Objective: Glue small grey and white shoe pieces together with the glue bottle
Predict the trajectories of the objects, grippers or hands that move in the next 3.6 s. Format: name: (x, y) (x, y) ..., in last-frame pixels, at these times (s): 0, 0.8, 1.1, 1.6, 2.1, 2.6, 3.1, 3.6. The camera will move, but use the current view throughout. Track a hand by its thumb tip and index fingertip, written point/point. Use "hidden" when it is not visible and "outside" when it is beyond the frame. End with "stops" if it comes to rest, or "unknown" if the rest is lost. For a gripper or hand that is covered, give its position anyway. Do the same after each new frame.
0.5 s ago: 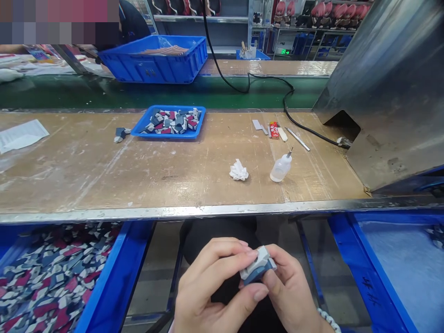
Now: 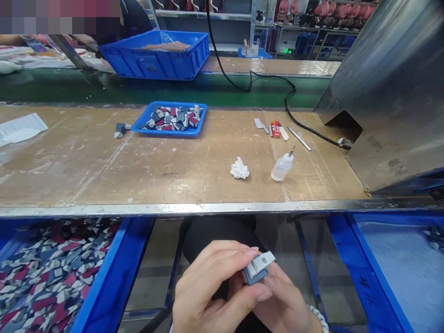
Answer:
grey, white and maroon shoe piece: (257, 270) (263, 290) (261, 286) (258, 285) (257, 290) (260, 283) (249, 237) (246, 202)
left hand: (265, 287)/(259, 257) (265, 276)/(267, 261) (265, 268)/(267, 271) (259, 258)/(260, 272) (261, 262)/(254, 274) (262, 260)/(253, 270) (243, 227)/(242, 225) (236, 204)/(238, 202)
right hand: (264, 276)/(242, 262) (264, 267)/(260, 320) (265, 256)/(256, 312) (265, 257)/(249, 302) (265, 257)/(246, 305) (265, 253)/(252, 296) (247, 257)/(250, 231) (249, 209)/(244, 204)

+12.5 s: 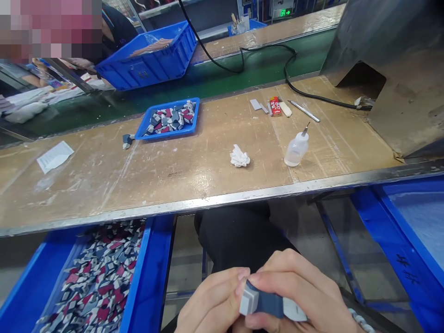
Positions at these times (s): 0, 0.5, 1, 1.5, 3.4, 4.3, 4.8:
grey, white and maroon shoe piece: hidden (255, 291) (258, 277) (261, 271) (258, 302) (241, 271) (238, 236)

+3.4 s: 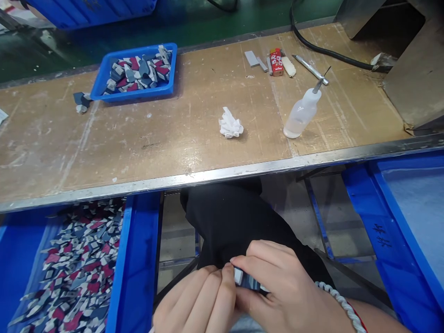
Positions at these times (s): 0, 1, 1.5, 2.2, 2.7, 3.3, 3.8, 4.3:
grey, white and maroon shoe piece: (248, 281) (231, 251) (227, 216) (216, 211) (215, 214) stops
right hand: (236, 274)/(231, 277) (217, 253)/(220, 249) (213, 216)/(212, 216) (210, 208)/(205, 205) (209, 212)/(205, 204) (209, 216)/(205, 206) stops

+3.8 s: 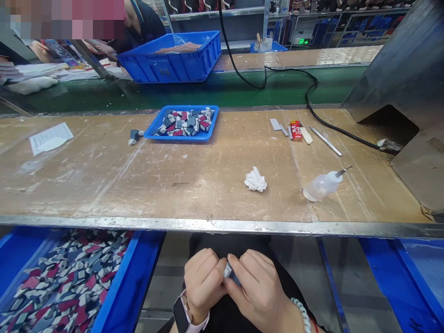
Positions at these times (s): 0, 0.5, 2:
grey, white and maroon shoe piece: (232, 272) (233, 274) (240, 265)
left hand: (226, 260)/(231, 268) (229, 264)/(231, 271) (236, 260)/(232, 264)
right hand: (229, 276)/(224, 262) (230, 275)/(225, 262) (220, 281)/(229, 251)

